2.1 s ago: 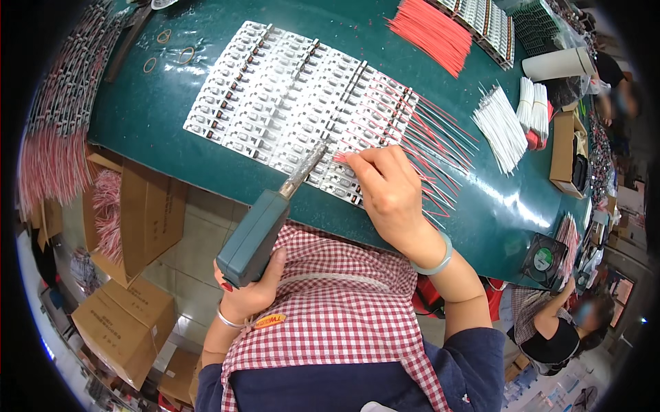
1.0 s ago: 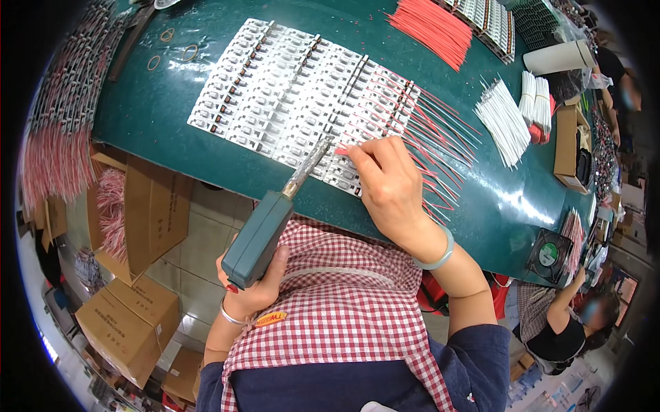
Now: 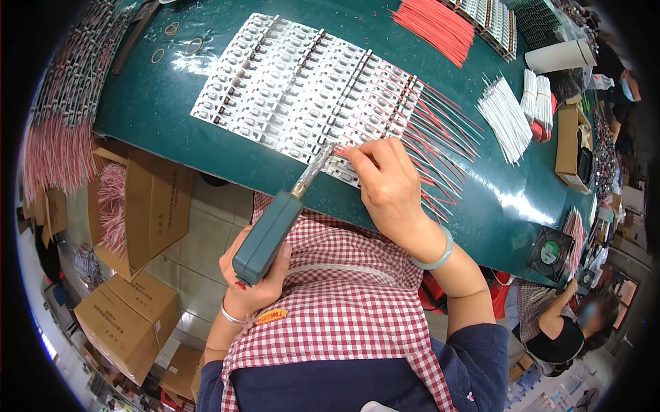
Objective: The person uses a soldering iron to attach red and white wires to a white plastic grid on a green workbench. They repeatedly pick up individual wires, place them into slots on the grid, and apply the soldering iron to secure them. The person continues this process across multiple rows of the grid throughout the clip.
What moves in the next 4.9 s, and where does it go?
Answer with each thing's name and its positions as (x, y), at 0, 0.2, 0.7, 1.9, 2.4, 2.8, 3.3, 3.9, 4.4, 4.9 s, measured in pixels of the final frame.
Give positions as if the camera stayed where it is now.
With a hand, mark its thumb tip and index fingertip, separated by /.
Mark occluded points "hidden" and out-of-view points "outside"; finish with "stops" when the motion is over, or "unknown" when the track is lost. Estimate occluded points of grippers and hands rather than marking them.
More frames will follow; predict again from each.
dark green soldering gun: (272, 230) (273, 230) (276, 229) (266, 238) (271, 237) (261, 241) (263, 245) (270, 244) (247, 247) (240, 232)
small bunch of red wires: (343, 152) (343, 153) (343, 153) (339, 161) (339, 159) (338, 159) (333, 167) (335, 167) (336, 167) (414, 29)
left hand: (287, 251)/(277, 235) (286, 252)/(277, 235) (286, 249)/(279, 235) (282, 256)/(274, 242) (284, 256)/(276, 241) (279, 258)/(269, 243) (279, 261)/(270, 246) (280, 260)/(272, 248) (271, 263)/(263, 246) (266, 248)/(254, 225)
right hand: (363, 169)/(353, 149) (363, 169)/(353, 149) (361, 168)/(354, 150) (355, 176)/(348, 159) (356, 175)/(348, 157) (357, 171)/(347, 158) (348, 183)/(345, 170) (348, 179)/(345, 169) (349, 182)/(345, 169) (413, 33)/(413, 29)

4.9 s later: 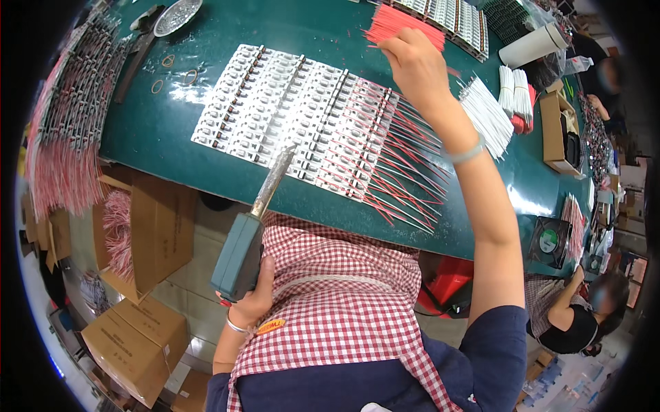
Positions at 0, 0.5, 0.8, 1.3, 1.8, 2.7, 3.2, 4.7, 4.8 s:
dark green soldering gun: (241, 248) (245, 231) (245, 220) (242, 215) (240, 218) (230, 155) (284, 150) (290, 163) (289, 161)
small bunch of white wires: hidden hidden (476, 112) (481, 122) (483, 117) (420, 94) (399, 106) stops
left hand: (266, 263)/(254, 241) (271, 246)/(256, 221) (273, 237)/(257, 209) (270, 231)/(252, 200) (271, 235)/(249, 205) (254, 185)/(239, 155) (308, 176)/(294, 155) (310, 185)/(300, 169) (310, 182)/(299, 166)
right hand: (384, 50)/(383, 45) (453, 97)/(453, 80) (461, 120)/(470, 102) (468, 128)/(473, 119) (478, 123)/(476, 115) (394, 99)/(384, 90) (381, 113)/(372, 93) stops

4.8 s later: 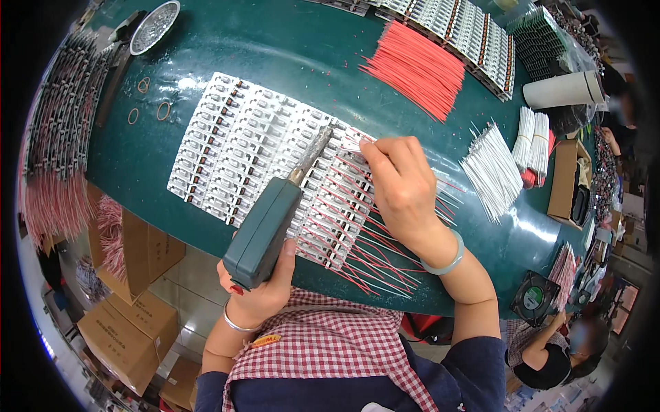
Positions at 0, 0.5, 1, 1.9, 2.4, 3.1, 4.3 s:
dark green soldering gun: (268, 222) (281, 226) (285, 225) (287, 225) (254, 232) (275, 231) (274, 235)
small bunch of white wires: (395, 160) (389, 164) (390, 162) (390, 164) (389, 165) (387, 174) (386, 174)
left hand: (289, 246)/(278, 229) (291, 246)/(287, 234) (291, 246)/(289, 236) (295, 244)/(289, 237) (280, 252)/(268, 230) (290, 251)/(282, 240) (287, 254)/(279, 240)
right hand: (375, 168)/(369, 144) (370, 172)/(362, 149) (369, 169)/(361, 150) (367, 169)/(359, 150) (368, 168)/(360, 149) (366, 178)/(357, 156) (367, 177)/(353, 159)

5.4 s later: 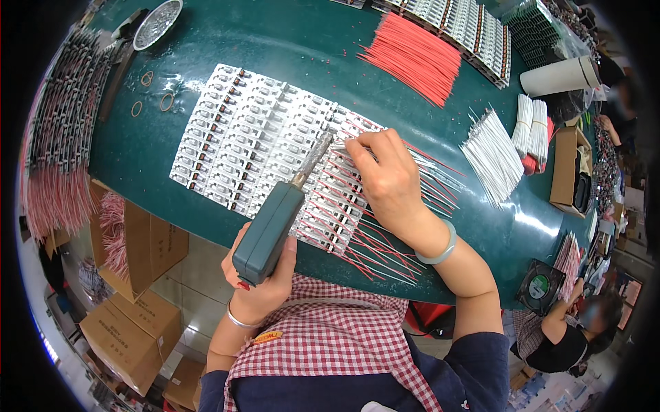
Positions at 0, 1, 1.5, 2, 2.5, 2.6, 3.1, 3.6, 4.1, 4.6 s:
dark green soldering gun: (272, 225) (276, 221) (283, 217) (251, 222) (59, 254) (39, 264) (89, 180) (60, 95) (86, 137) (125, 194)
small bunch of white wires: (385, 157) (386, 156) (385, 157) (385, 157) (408, 148) (414, 147) (392, 141) (447, 68) (475, 87) (444, 116)
left hand: (289, 243)/(278, 229) (289, 242)/(281, 228) (292, 235)/(288, 226) (275, 236)/(262, 224) (80, 221)/(60, 215) (49, 218)/(47, 212) (119, 181)/(111, 176) (89, 97)/(84, 94) (116, 148)/(108, 134) (162, 212)/(139, 174)
right hand: (361, 162)/(354, 142) (366, 163)/(354, 146) (362, 162)/(355, 143) (361, 162)/(354, 142) (389, 141)/(385, 130) (390, 140)/(389, 129) (363, 136)/(369, 128) (419, 68)/(419, 66) (439, 117)/(436, 108) (414, 128)/(405, 108)

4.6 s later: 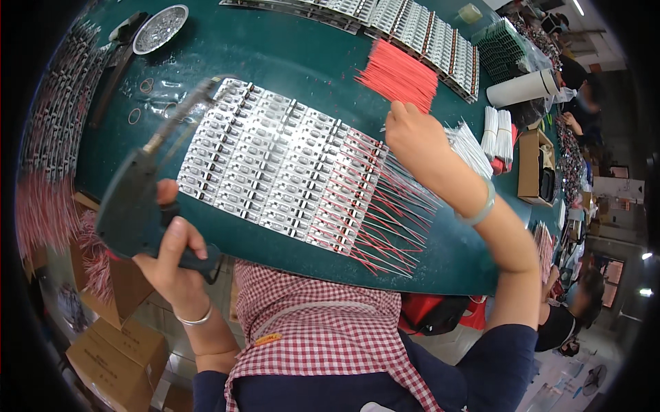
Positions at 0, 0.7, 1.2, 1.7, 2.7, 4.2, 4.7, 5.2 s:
dark green soldering gun: (134, 201) (256, 227) (286, 232) (297, 238) (283, 247) (283, 257) (286, 257) (276, 264)
small bunch of white wires: (425, 130) (377, 176) (376, 176) (375, 174) (372, 182) (369, 189) stops
left hand: (178, 220)/(147, 181) (283, 252)/(269, 231) (299, 249)/(290, 237) (302, 254)/(295, 245) (294, 261)/(287, 249) (293, 270)/(283, 258) (293, 270)/(286, 262) (288, 274)/(281, 261)
right hand: (399, 141)/(391, 124) (357, 175)/(351, 162) (355, 175)/(350, 164) (355, 180)/(349, 164) (351, 189)/(346, 170) (348, 198)/(342, 178) stops

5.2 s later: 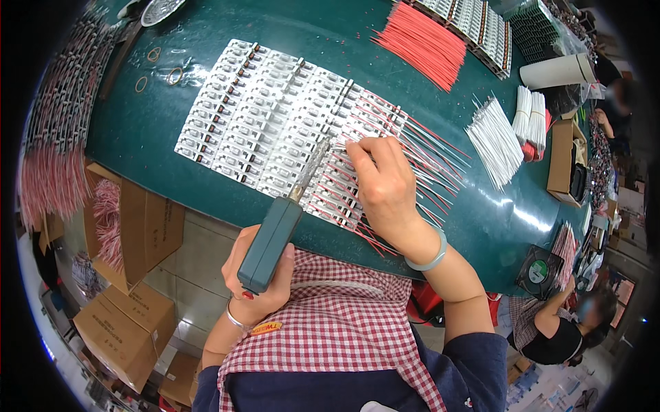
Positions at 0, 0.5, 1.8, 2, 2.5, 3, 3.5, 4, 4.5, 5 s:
dark green soldering gun: (273, 236) (275, 238) (273, 246) (277, 246) (266, 256) (267, 256) (272, 255) (271, 257) (277, 254) (265, 262)
small bunch of white wires: (383, 160) (380, 168) (377, 176) (377, 174) (376, 176) (372, 184) stops
left hand: (286, 248)/(278, 232) (286, 250)/(280, 237) (283, 257)/(276, 246) (286, 259)/(275, 246) (280, 262)/(276, 253) (280, 266)/(271, 252) (281, 264)/(275, 251) (280, 265)/(274, 254) (284, 266)/(278, 258) (279, 269)/(267, 253)
right hand: (359, 168)/(354, 144) (354, 176)/(349, 154) (351, 184)/(346, 162) (353, 182)/(345, 162) (350, 182)/(346, 161) (346, 192)/(340, 173) stops

